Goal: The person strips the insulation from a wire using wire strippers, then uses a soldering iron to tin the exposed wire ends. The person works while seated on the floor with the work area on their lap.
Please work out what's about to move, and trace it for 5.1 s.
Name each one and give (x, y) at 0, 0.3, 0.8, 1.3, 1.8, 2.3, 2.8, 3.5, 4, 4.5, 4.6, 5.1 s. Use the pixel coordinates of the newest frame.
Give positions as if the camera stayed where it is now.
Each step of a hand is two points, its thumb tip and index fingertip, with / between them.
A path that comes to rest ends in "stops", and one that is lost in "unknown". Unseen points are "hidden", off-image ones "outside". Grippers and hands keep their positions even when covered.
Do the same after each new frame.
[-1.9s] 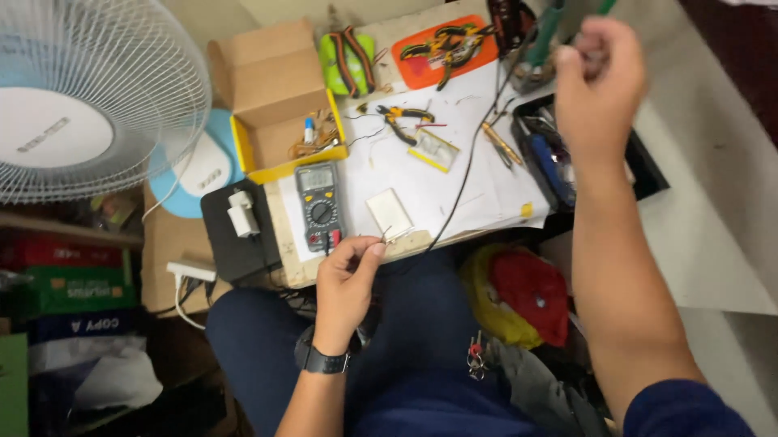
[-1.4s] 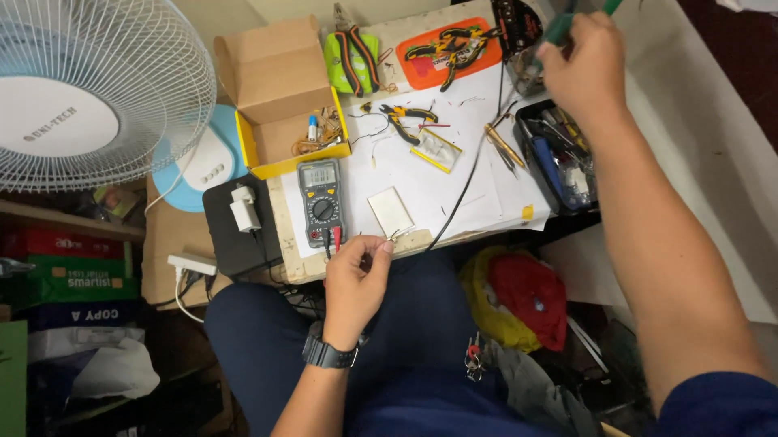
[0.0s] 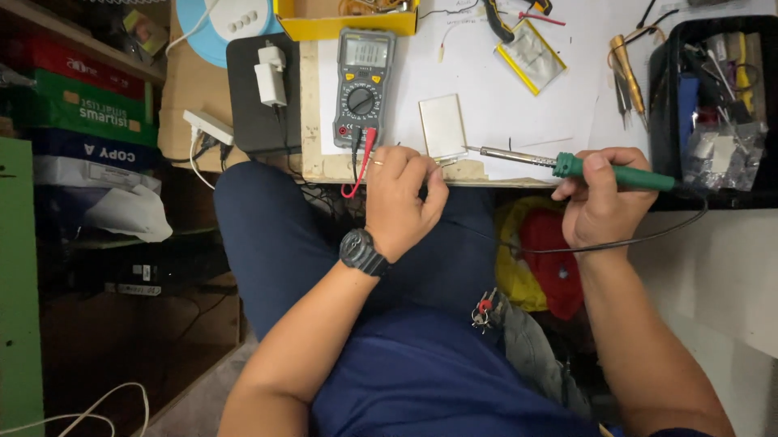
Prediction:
right hand: (595, 156)/(596, 163) (590, 161)/(591, 165) (588, 161)/(588, 167) (592, 160)/(591, 165) (594, 159)/(593, 164) (595, 159)/(593, 163) (588, 160)/(586, 165) (585, 162)/(584, 167) stops

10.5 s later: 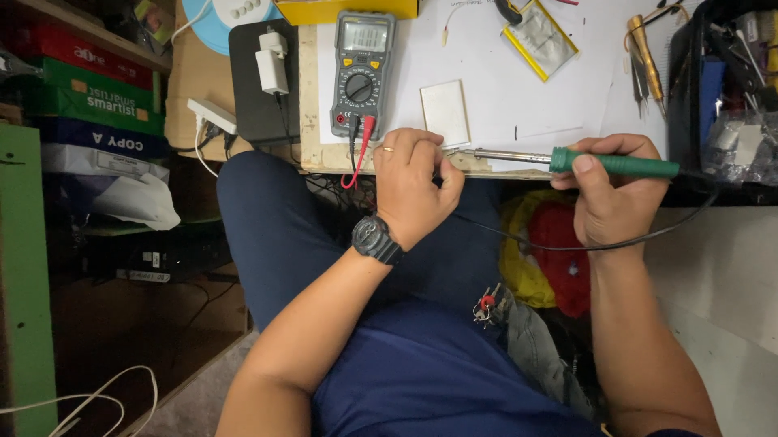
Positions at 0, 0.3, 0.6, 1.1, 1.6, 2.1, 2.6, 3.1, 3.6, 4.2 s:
right hand: (582, 156)/(599, 150) (576, 159)/(605, 141) (579, 159)/(617, 137) stops

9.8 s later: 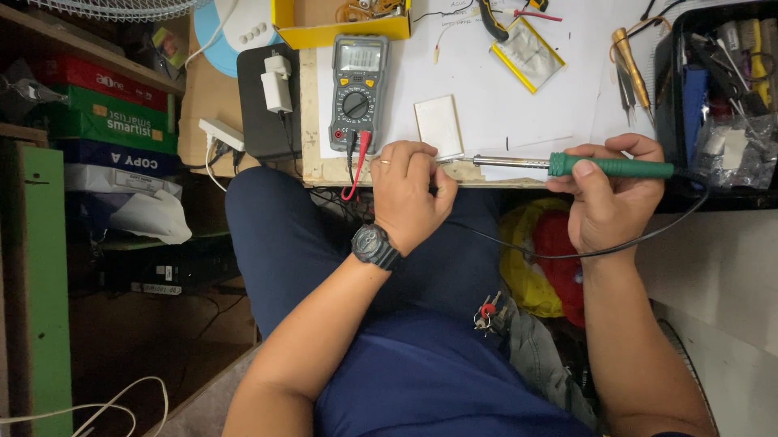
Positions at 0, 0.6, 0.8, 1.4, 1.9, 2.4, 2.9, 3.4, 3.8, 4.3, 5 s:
short thin wire: (445, 161) (445, 162) (444, 162) (427, 162) (438, 156) (435, 157) (427, 163) (447, 159) (446, 157) (437, 158) (423, 159)
left hand: (439, 171)/(431, 172) (437, 171)/(431, 174) (437, 173)/(431, 175) (412, 168)/(414, 160) (429, 163)/(435, 170) (427, 164)/(431, 171) (428, 165)/(430, 168) (439, 165)/(440, 166) (437, 161)/(436, 166) (418, 154)/(427, 135) (433, 159)/(436, 136)

